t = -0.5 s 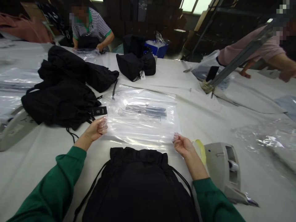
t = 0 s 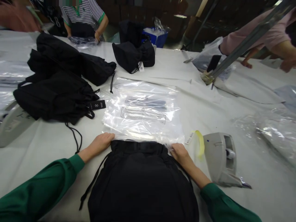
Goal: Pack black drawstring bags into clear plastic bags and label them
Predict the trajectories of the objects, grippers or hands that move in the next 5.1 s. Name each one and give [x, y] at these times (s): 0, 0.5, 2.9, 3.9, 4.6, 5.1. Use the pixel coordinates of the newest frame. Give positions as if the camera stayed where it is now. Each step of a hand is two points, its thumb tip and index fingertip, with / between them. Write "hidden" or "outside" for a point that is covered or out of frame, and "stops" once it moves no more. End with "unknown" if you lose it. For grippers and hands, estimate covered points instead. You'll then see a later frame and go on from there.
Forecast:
black drawstring bag: [142, 185] [142, 185] hidden [143, 145] [138, 141] [138, 141]
clear plastic bag: [142, 120] [142, 137] hidden [142, 155] [137, 206] [141, 168]
left hand: [110, 141]/[112, 142] [112, 145]/[104, 155] unknown
right hand: [170, 150]/[172, 152] [172, 157]/[174, 171] unknown

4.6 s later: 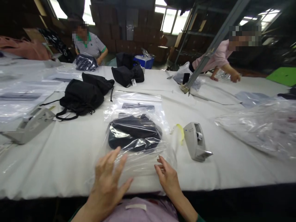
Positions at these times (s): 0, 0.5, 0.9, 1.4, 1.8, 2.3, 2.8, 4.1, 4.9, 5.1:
clear plastic bag: [135, 147] [137, 135] [136, 136] [133, 147] [132, 152] [133, 151] [135, 150] [131, 154] [134, 143] [134, 146]
left hand: [130, 175]/[127, 156] [163, 144]/[161, 143] [161, 160]/[161, 155] [101, 164]/[102, 154] [87, 168]/[82, 164] [85, 183]/[79, 183] [88, 176]/[79, 180] [114, 162]/[122, 155] [118, 155]/[123, 149] [131, 158]/[137, 152]

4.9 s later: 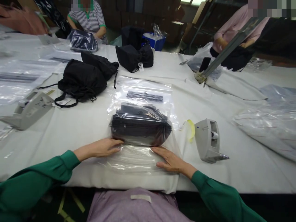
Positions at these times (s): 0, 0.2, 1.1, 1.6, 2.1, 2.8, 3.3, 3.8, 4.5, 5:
clear plastic bag: [139, 139] [139, 142] [144, 128] [145, 125] [145, 125] [145, 126] [147, 127] [145, 128] [142, 130] [145, 129]
left hand: [120, 151]/[127, 144] [135, 156]/[142, 149] [114, 133]/[116, 133] [115, 125]/[116, 127] [118, 123]/[118, 127] [145, 124]/[144, 124] [144, 123]/[141, 125] [143, 125]/[141, 125] [143, 124]/[143, 121] [143, 124]/[144, 120]
right hand: [157, 166]/[151, 150] [162, 181]/[152, 159] [181, 139]/[177, 140] [179, 127]/[184, 133] [180, 131]/[179, 117] [170, 129]/[172, 116] [184, 121]/[180, 125] [237, 152]/[227, 154] [232, 155]/[226, 156] [226, 167]/[217, 170]

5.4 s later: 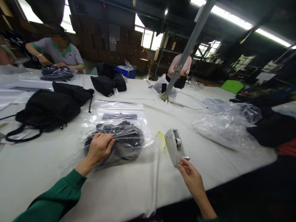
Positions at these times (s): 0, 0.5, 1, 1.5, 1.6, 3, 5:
piece of clear tape: [171, 151] [153, 133] [135, 143] [127, 135] [127, 134] [130, 127] hidden
left hand: [113, 140]/[114, 137] [114, 138]/[114, 138] [114, 137]/[114, 137] [113, 137]/[113, 138] [114, 138]/[113, 138] [124, 140]/[121, 138] unknown

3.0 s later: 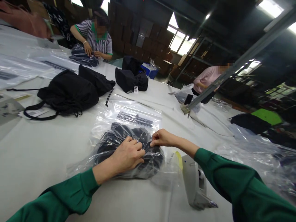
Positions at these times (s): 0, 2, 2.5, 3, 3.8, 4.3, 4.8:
black drawstring bag: [129, 152] hidden hidden [124, 160] [129, 161] [124, 160] [122, 155]
clear plastic bag: [129, 153] hidden hidden [124, 162] [130, 162] [124, 162] [122, 156]
piece of clear tape: hidden hidden outside [210, 217] [191, 202] [107, 161] [111, 140]
right hand: [151, 144]/[157, 144] [213, 201]/[211, 203] outside [215, 221]/[207, 220] [198, 210]/[194, 208] [110, 160]/[112, 161] [114, 144]/[116, 140]

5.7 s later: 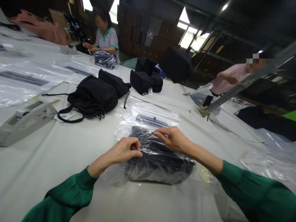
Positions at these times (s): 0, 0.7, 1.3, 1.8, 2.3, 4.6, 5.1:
black drawstring bag: [158, 157] [153, 162] [158, 162] hidden hidden outside hidden
clear plastic bag: [158, 158] [152, 164] [157, 163] hidden hidden outside hidden
black drawstring bag: [176, 64] [176, 64] [137, 109] [143, 84] [131, 78] [141, 106] [141, 106]
left hand: [141, 153]/[139, 150] [124, 166]/[127, 162] [124, 126]/[133, 115] [134, 75]/[128, 81] [122, 80]/[121, 81] outside unknown
right hand: [153, 135]/[153, 136] [163, 164]/[167, 146] [164, 163]/[169, 148] unknown

